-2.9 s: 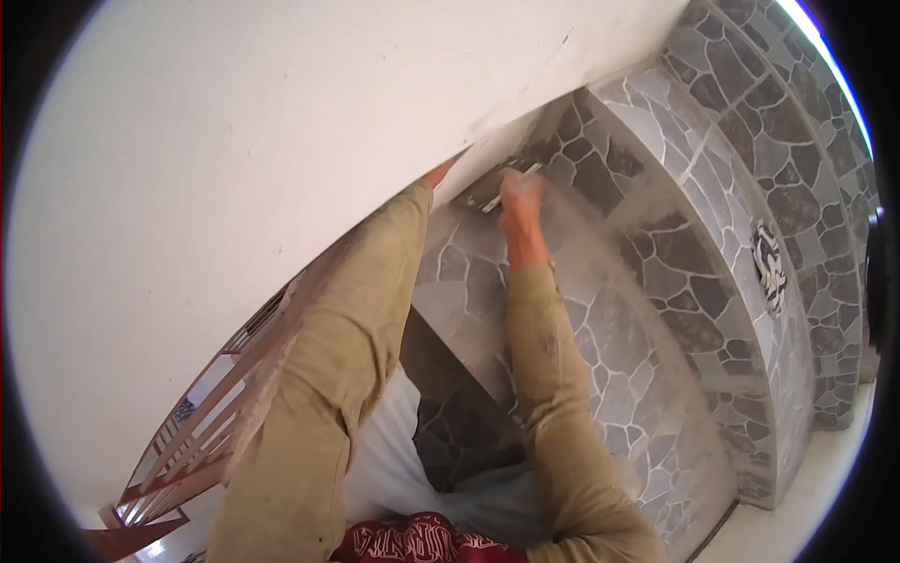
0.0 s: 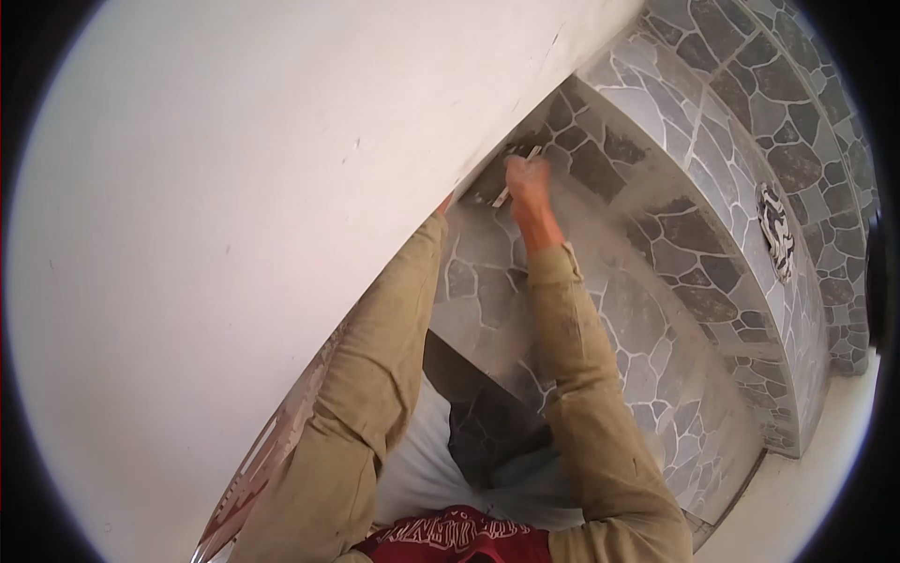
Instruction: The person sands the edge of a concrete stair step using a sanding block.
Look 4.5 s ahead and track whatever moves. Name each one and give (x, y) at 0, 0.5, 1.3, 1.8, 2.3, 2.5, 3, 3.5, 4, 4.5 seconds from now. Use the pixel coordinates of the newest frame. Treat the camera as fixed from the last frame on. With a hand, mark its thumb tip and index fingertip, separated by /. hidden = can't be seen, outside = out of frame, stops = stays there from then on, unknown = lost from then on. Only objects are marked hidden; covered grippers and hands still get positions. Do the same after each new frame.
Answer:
dark flat scraper with a pale grip edge: (506, 172) (505, 171) (511, 178) (501, 170) (507, 152) (504, 166) (520, 127) (514, 138) (505, 133) (498, 125)
right hand: (506, 158)/(507, 170) (507, 155)/(506, 163) (512, 163)/(511, 167) (505, 154)/(505, 161) (495, 161)/(503, 160) (486, 165)/(495, 159) (504, 153)/(536, 131) (505, 167)/(528, 144) (512, 158)/(531, 137) (491, 154)/(513, 135)

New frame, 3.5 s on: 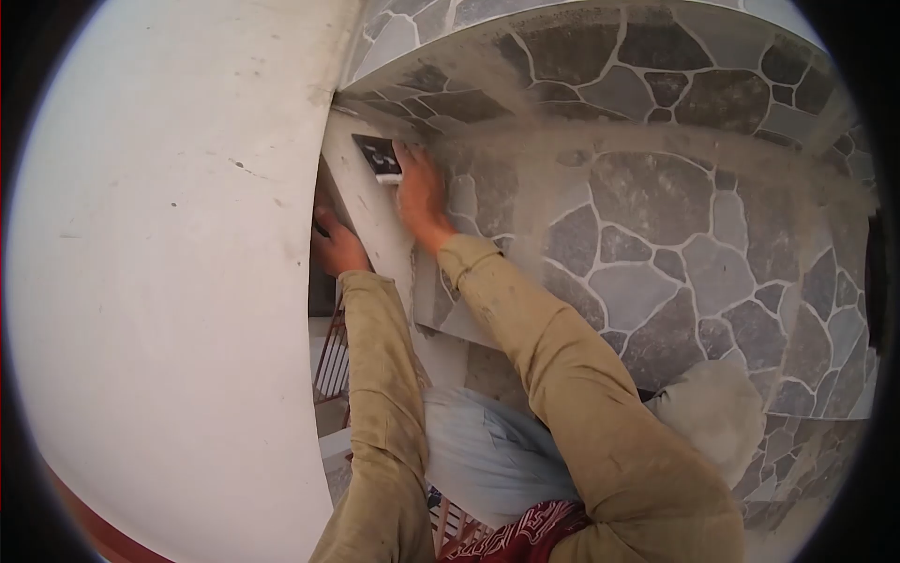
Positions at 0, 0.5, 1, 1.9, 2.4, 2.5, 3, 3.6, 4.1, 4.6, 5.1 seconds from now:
dark flat scraper with a pale grip edge: (382, 158) (369, 165) (369, 161) (387, 149) (378, 144) (376, 150) (376, 150) (372, 141) (383, 157) (387, 162) (380, 164)
right hand: (401, 180)/(398, 149) (398, 170)/(393, 143) (389, 180)/(387, 153) (401, 174)/(398, 152) (394, 160)/(391, 146) (392, 167)/(390, 154) (394, 170)/(390, 154) (387, 162)/(387, 149) (401, 183)/(402, 146) (413, 179)/(416, 149) (413, 175)/(411, 150)

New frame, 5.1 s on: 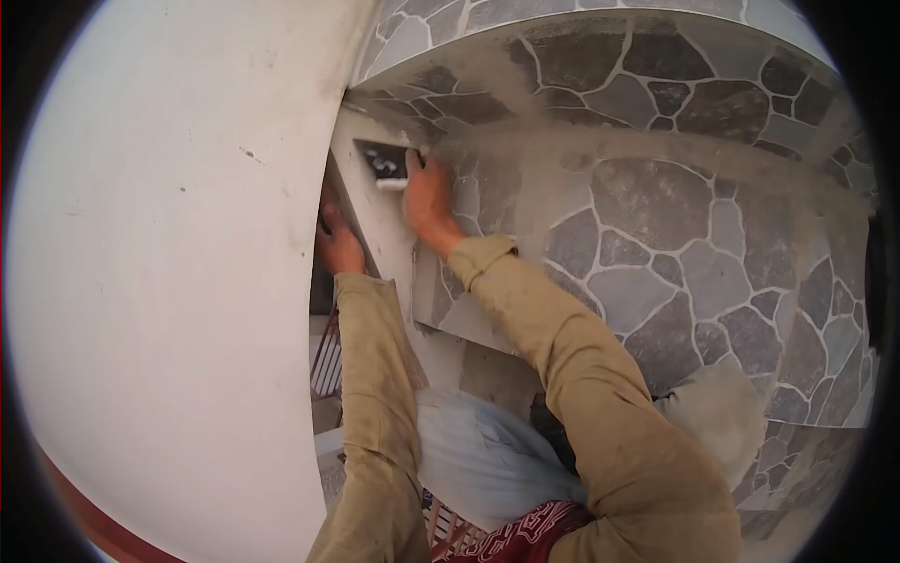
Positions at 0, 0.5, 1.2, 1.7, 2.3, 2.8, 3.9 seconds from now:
dark flat scraper with a pale grip edge: (387, 162) (389, 153) (397, 149) (395, 154) (394, 144) (393, 142) (392, 162)

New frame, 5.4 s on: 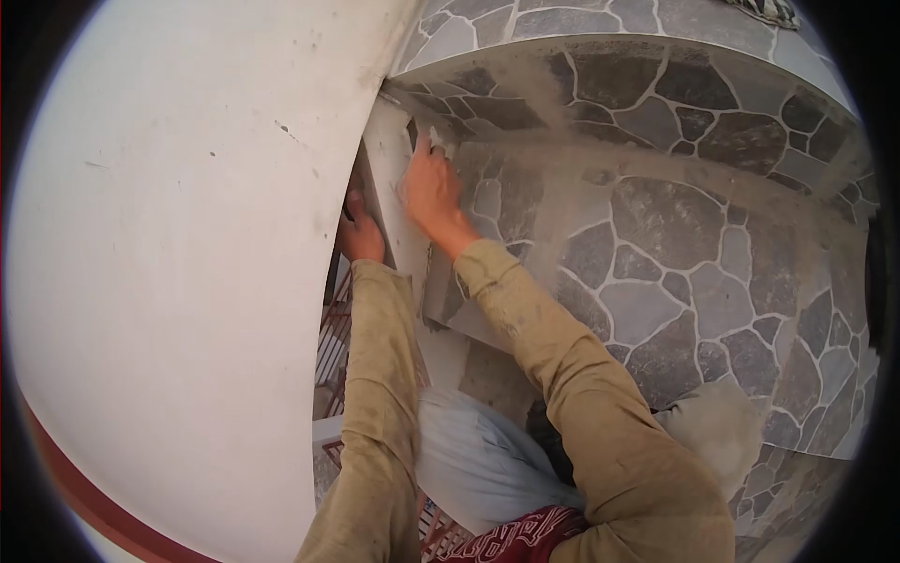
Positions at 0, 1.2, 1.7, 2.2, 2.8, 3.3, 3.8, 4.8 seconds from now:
right hand: (408, 178)/(424, 150) (420, 172)/(428, 147) (417, 169)/(425, 148) (402, 168)/(409, 148) (405, 156)/(409, 142) (417, 154)/(420, 144) (416, 153)/(413, 144) (419, 160)/(419, 150)

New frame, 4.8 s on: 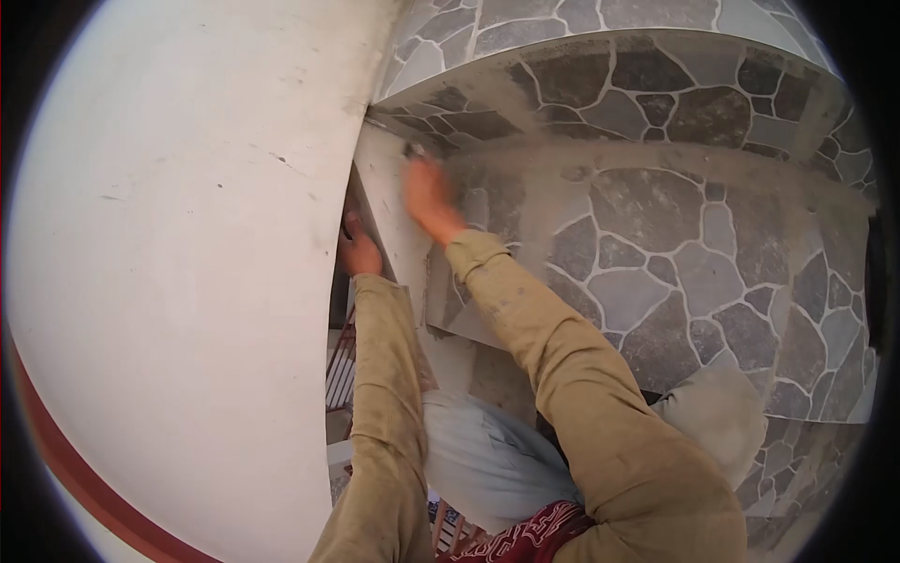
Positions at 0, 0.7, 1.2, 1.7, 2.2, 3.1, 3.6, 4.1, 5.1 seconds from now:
dark flat scraper with a pale grip edge: (413, 153) (419, 154) (406, 150) (431, 199) (410, 180) (419, 182) (400, 181) (405, 180) (393, 172)
left hand: (348, 216)/(341, 213) (348, 215)/(339, 211) (348, 215)/(339, 212) (347, 215)/(335, 212) (345, 217)/(341, 210) (388, 196)/(385, 204) (403, 190)/(405, 200) (405, 187)/(406, 197) (402, 179)/(404, 192)
right hand: (408, 177)/(407, 168) (418, 173)/(417, 166) (404, 176)/(406, 166) (442, 180)/(440, 182) (422, 170)/(421, 171) (429, 167)/(424, 171) (421, 164)/(415, 168) (425, 163)/(423, 166) (415, 155)/(412, 158)

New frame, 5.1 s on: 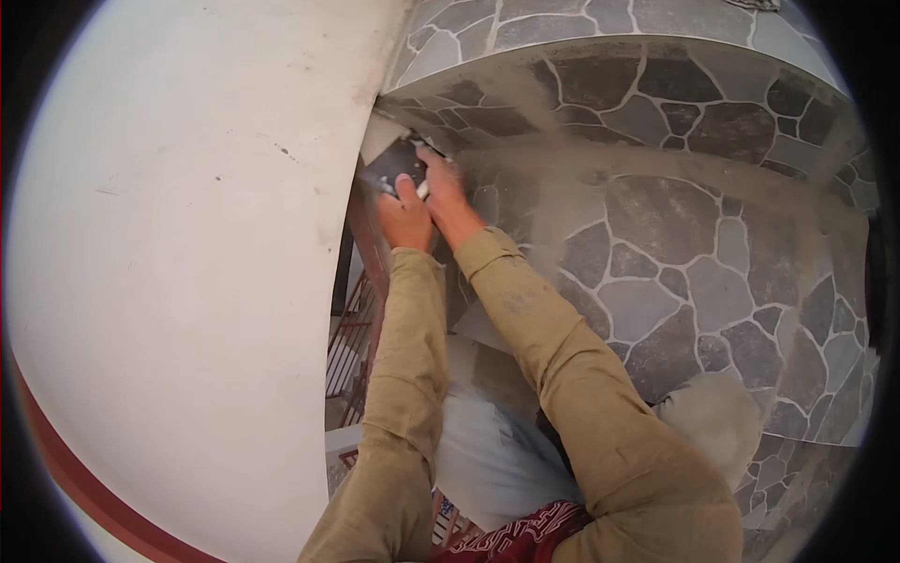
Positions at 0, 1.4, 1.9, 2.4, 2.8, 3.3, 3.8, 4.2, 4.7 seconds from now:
dark flat scraper with a pale grip edge: (401, 166) (424, 169) (422, 169) (428, 170) (425, 170) (418, 167) stops
right hand: (425, 149)/(421, 152) (447, 168)/(444, 170) (452, 166)/(452, 173) (456, 169)/(452, 180) (455, 164)/(451, 175) (451, 161)/(446, 169) (449, 165)/(447, 171) (444, 162)/(441, 167) (448, 158)/(441, 163)

